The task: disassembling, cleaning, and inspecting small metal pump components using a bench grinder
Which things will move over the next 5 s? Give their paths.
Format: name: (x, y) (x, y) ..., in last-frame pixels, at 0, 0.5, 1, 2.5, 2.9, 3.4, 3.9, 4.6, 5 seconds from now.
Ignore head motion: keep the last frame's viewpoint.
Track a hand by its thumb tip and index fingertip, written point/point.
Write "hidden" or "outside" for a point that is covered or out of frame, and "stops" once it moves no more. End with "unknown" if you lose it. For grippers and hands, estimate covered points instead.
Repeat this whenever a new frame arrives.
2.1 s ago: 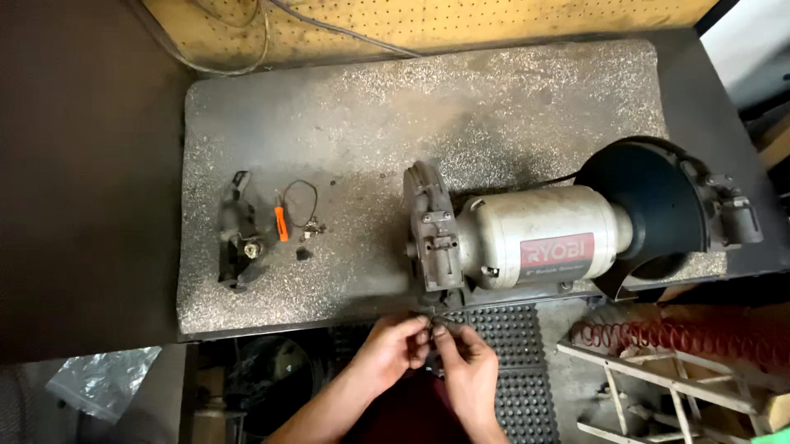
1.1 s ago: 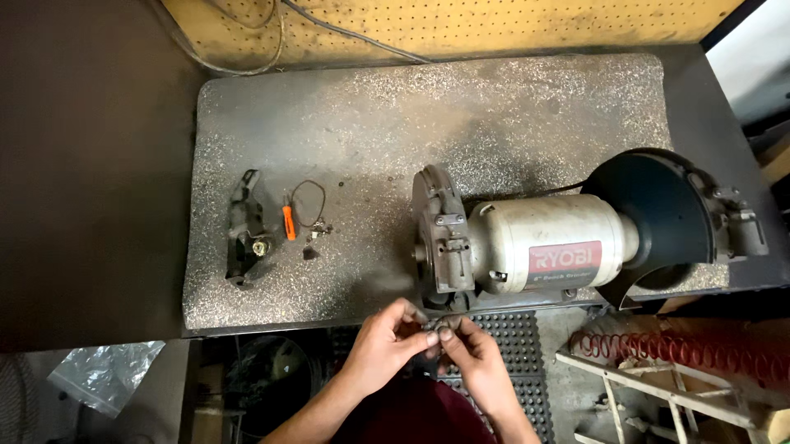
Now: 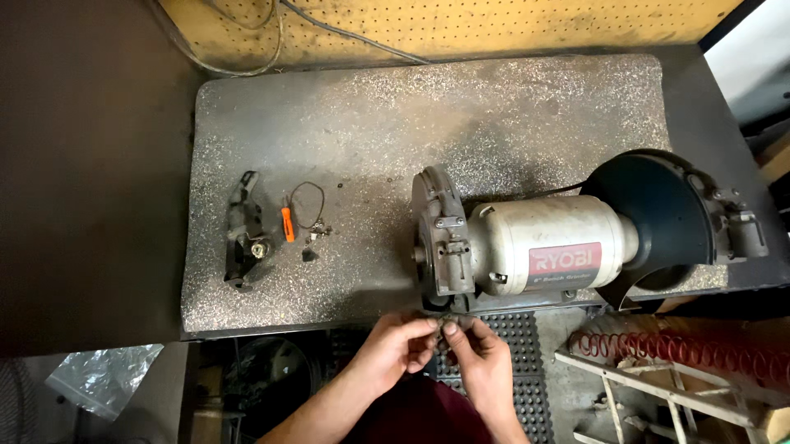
small brass-colored metal clip: (442, 322) (443, 311) (440, 311) (391, 367) (386, 361) (401, 327) (419, 330) (437, 314) (436, 312)
left hand: (440, 327)/(434, 334) (436, 317)/(438, 320) (433, 313)/(435, 318) (298, 308)/(285, 298) (304, 305)/(302, 297) (385, 340)/(387, 329) (412, 337)/(413, 330) (435, 319)/(436, 323) (432, 315)/(432, 318)
right hand: (446, 328)/(440, 330) (450, 316)/(445, 317) (449, 315)/(447, 318) (389, 375)/(394, 378) (385, 370)/(387, 373) (406, 335)/(406, 327) (423, 340)/(423, 348) (442, 323)/(451, 342) (441, 320)/(445, 337)

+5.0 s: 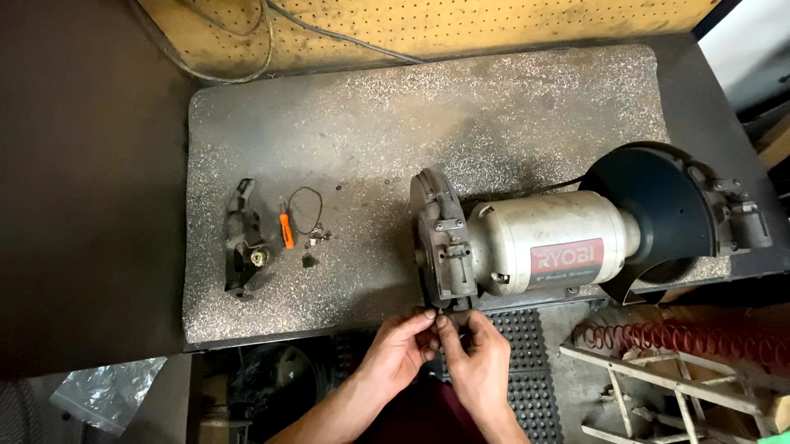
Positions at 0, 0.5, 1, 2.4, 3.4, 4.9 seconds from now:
small brass-colored metal clip: (438, 312) (436, 312) (442, 317) (439, 321) (446, 315) (429, 335)
left hand: (434, 315)/(434, 318) (433, 316)/(435, 315) (440, 321)/(441, 322) (436, 324)/(436, 322) (436, 320)/(438, 326) (422, 325)/(429, 323)
right hand: (443, 320)/(448, 337) (441, 318)/(449, 335) (448, 326)/(454, 342) (441, 334)/(444, 335) (443, 324)/(445, 328) (434, 342)/(434, 353)

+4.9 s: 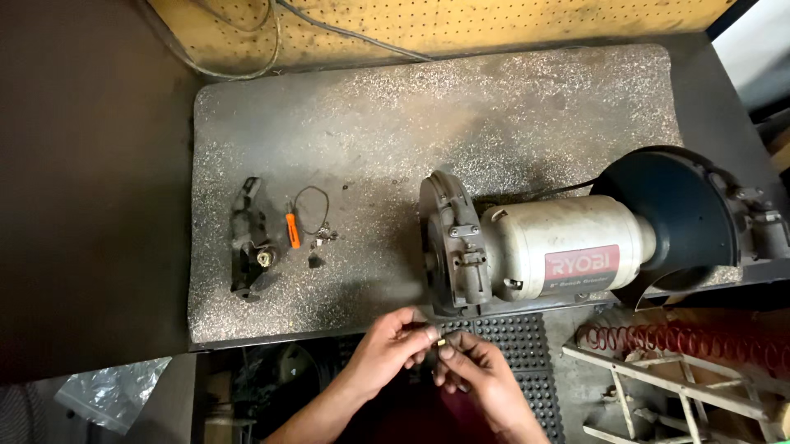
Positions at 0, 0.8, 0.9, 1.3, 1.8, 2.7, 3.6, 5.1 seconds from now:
small brass-colored metal clip: (441, 340) (450, 317) (452, 320) (456, 329) (457, 317) (451, 315) (445, 321) (280, 332)
left hand: (434, 330)/(441, 328) (438, 325)/(444, 333) (442, 329)/(446, 334) (450, 340)/(455, 342) (452, 327)/(450, 330) (445, 326)/(441, 332) (442, 326)/(443, 332) (276, 340)/(270, 352)
right hand: (445, 347)/(446, 358) (453, 329)/(448, 322) (455, 326)/(448, 324) (460, 334)/(461, 333) (460, 323)/(455, 324) (456, 322)/(453, 328) (454, 325)/(451, 329) (315, 267)/(318, 252)

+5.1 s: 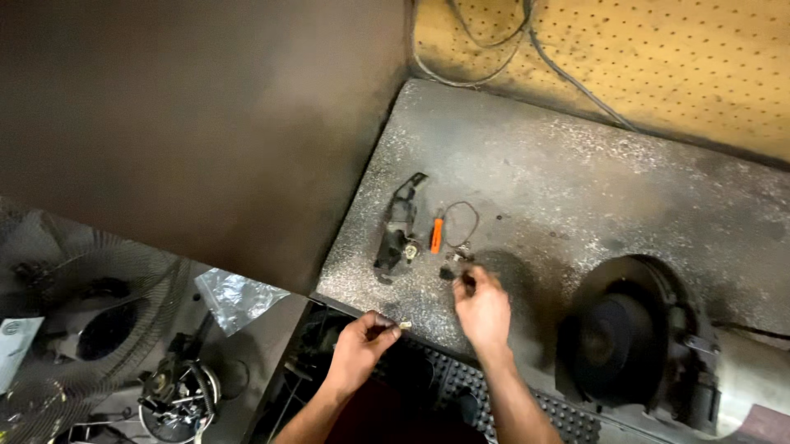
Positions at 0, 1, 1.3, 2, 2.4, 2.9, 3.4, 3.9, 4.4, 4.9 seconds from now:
small brass-colored metal clip: (404, 326) (405, 325) (410, 331) (424, 335) (434, 329) (422, 416) outside hidden hidden hidden
small silver metal lever with eyelet: (457, 255) (455, 255) (455, 256) (461, 279) (452, 334) (430, 419) outside (286, 439) (274, 442) (325, 442)
left hand: (398, 330)/(389, 339) (400, 331)/(393, 335) (405, 336)/(397, 341) (419, 341)/(410, 347) (428, 338)/(425, 347) (415, 425)/(416, 436) outside outside outside/(141, 442) outside
right hand: (457, 282)/(463, 269) (455, 263)/(456, 256) (455, 266)/(457, 260) (464, 292)/(463, 293) (459, 351)/(458, 351) (432, 437)/(435, 439) outside outside outside outside

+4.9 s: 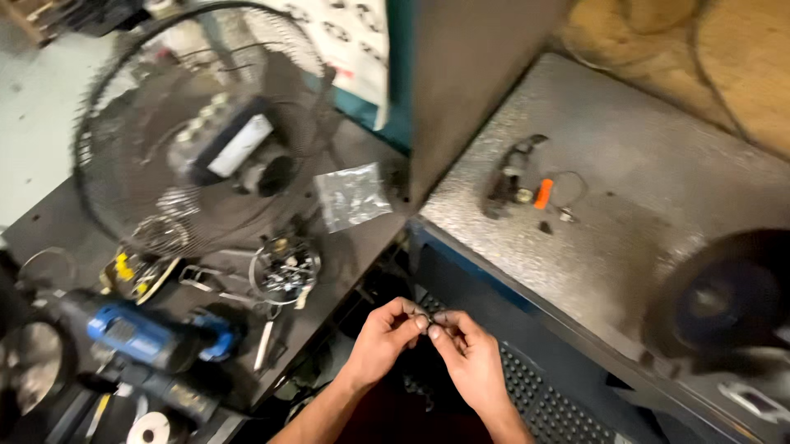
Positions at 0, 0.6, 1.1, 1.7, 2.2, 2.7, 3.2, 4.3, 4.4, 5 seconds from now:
small silver metal lever with eyelet: (430, 323) (619, 369) (690, 390) (716, 367) (707, 362) (737, 362) (740, 367) (715, 361) (714, 361) (690, 361)
left hand: (427, 319)/(421, 326) (618, 364)/(598, 372) (688, 387)/(674, 389) (665, 409)/(659, 414) (653, 408)/(656, 413) (654, 388)/(649, 392) outside unknown
right hand: (436, 328)/(435, 328) (628, 376)/(620, 378) (698, 404)/(690, 400) (720, 382)/(719, 400) (709, 370)/(709, 387) (735, 364)/(721, 377) (743, 369)/(727, 379) (720, 367)/(708, 374) (718, 366)/(708, 375) (700, 369)/(693, 380)

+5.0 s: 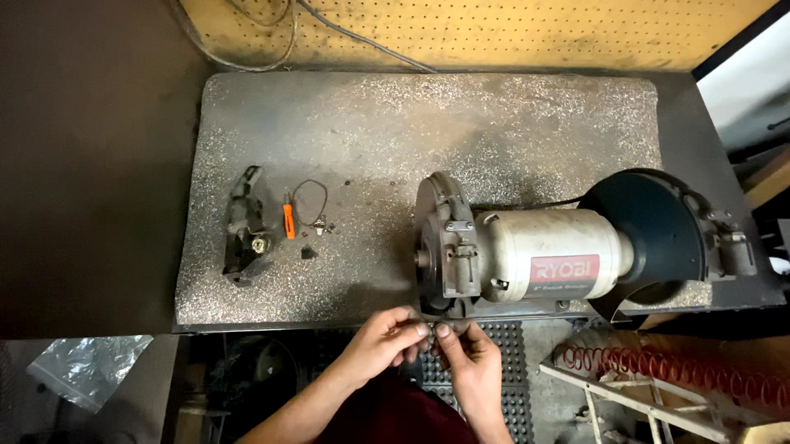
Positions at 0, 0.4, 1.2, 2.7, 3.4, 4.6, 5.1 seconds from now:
left hand: (426, 331)/(427, 336) (426, 314)/(429, 321) (430, 318)/(435, 323) (435, 332)/(440, 333) (428, 317)/(428, 324) (426, 322)/(432, 328) (439, 336)/(443, 334)
right hand: (441, 328)/(442, 340) (446, 323)/(438, 330) (450, 327)/(439, 323) (447, 338)/(438, 327) (448, 331)/(439, 315) (450, 335)/(439, 318) (448, 340)/(442, 326)

